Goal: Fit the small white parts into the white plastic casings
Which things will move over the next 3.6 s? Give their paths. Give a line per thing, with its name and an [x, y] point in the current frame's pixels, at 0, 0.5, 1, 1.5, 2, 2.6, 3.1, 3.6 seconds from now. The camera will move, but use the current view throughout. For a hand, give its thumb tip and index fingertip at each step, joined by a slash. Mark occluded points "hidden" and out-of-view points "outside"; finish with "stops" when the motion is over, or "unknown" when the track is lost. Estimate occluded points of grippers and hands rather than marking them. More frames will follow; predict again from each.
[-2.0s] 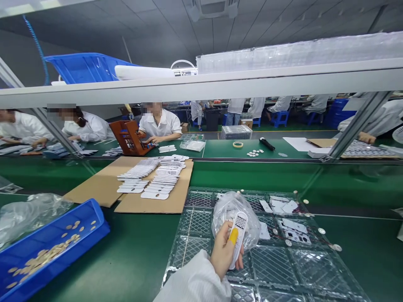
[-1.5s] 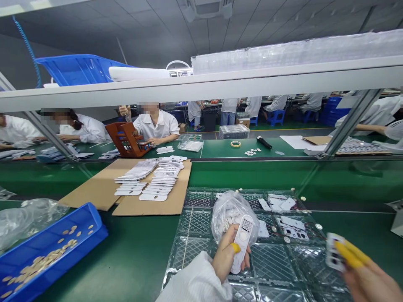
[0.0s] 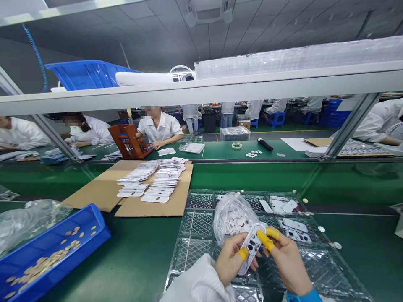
white oblong casing with QR code: [251, 247] [255, 212] [270, 183] stops
small white insert plate with holes: [253, 243] [255, 209] [271, 182] stops
stack of white oblong casings: [161, 190] [161, 190] [161, 190] [161, 190] [161, 190] [164, 181] hidden hidden
left hand: [256, 248]/[260, 240] [240, 235]/[239, 221] [232, 250]/[240, 237] [156, 212]/[160, 202] [156, 205]/[159, 199] [166, 185]/[165, 179] unknown
right hand: [260, 238]/[259, 232] [264, 236]/[257, 228] [272, 210]/[271, 202] [272, 213]/[272, 208] [272, 212]/[272, 210] [271, 213]/[271, 209] [269, 211]/[269, 211] [268, 210]/[267, 209]

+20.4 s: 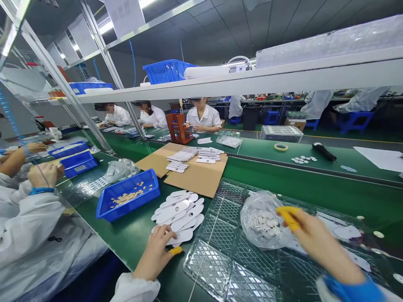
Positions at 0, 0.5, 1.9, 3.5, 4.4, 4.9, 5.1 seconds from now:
white oblong casing with QR code: hidden hidden [313, 233] [315, 241] [320, 246] [324, 243] [313, 220]
small white insert plate with holes: hidden hidden hidden outside [326, 240] [330, 238] [312, 213]
left hand: [175, 245]/[177, 240] [170, 244]/[180, 238] [307, 251]/[305, 247] [301, 242]/[303, 248] [310, 258]/[323, 258] [310, 253]/[319, 249] [295, 234]/[298, 224]

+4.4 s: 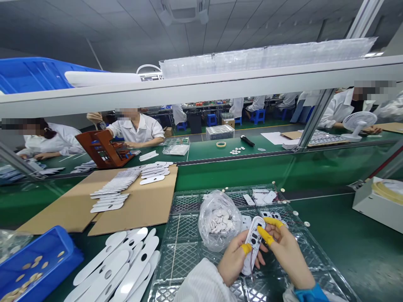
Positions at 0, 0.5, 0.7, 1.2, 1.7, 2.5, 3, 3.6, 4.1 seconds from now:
white oblong casing with QR code: [252, 245] [253, 243] [240, 227] [254, 188] stops
small white insert plate with holes: [254, 237] [255, 235] [238, 220] [254, 186] stops
white oblong casing with QR code: hidden hidden hidden hidden hidden hidden [196, 235] [226, 226] [226, 227]
left hand: [256, 247]/[264, 239] [255, 242]/[260, 233] [242, 231]/[243, 218] [250, 241]/[247, 228] [245, 281]/[255, 266] [135, 285]/[145, 269] [195, 233]/[195, 231] [223, 224]/[226, 223] [222, 226]/[227, 223]
right hand: [261, 233]/[264, 222] [260, 232]/[258, 225] [248, 248]/[246, 244] [255, 195]/[256, 193] [235, 229]/[229, 226] [228, 231]/[223, 229] [234, 227]/[229, 223] [233, 221]/[233, 213] [233, 225]/[232, 218]

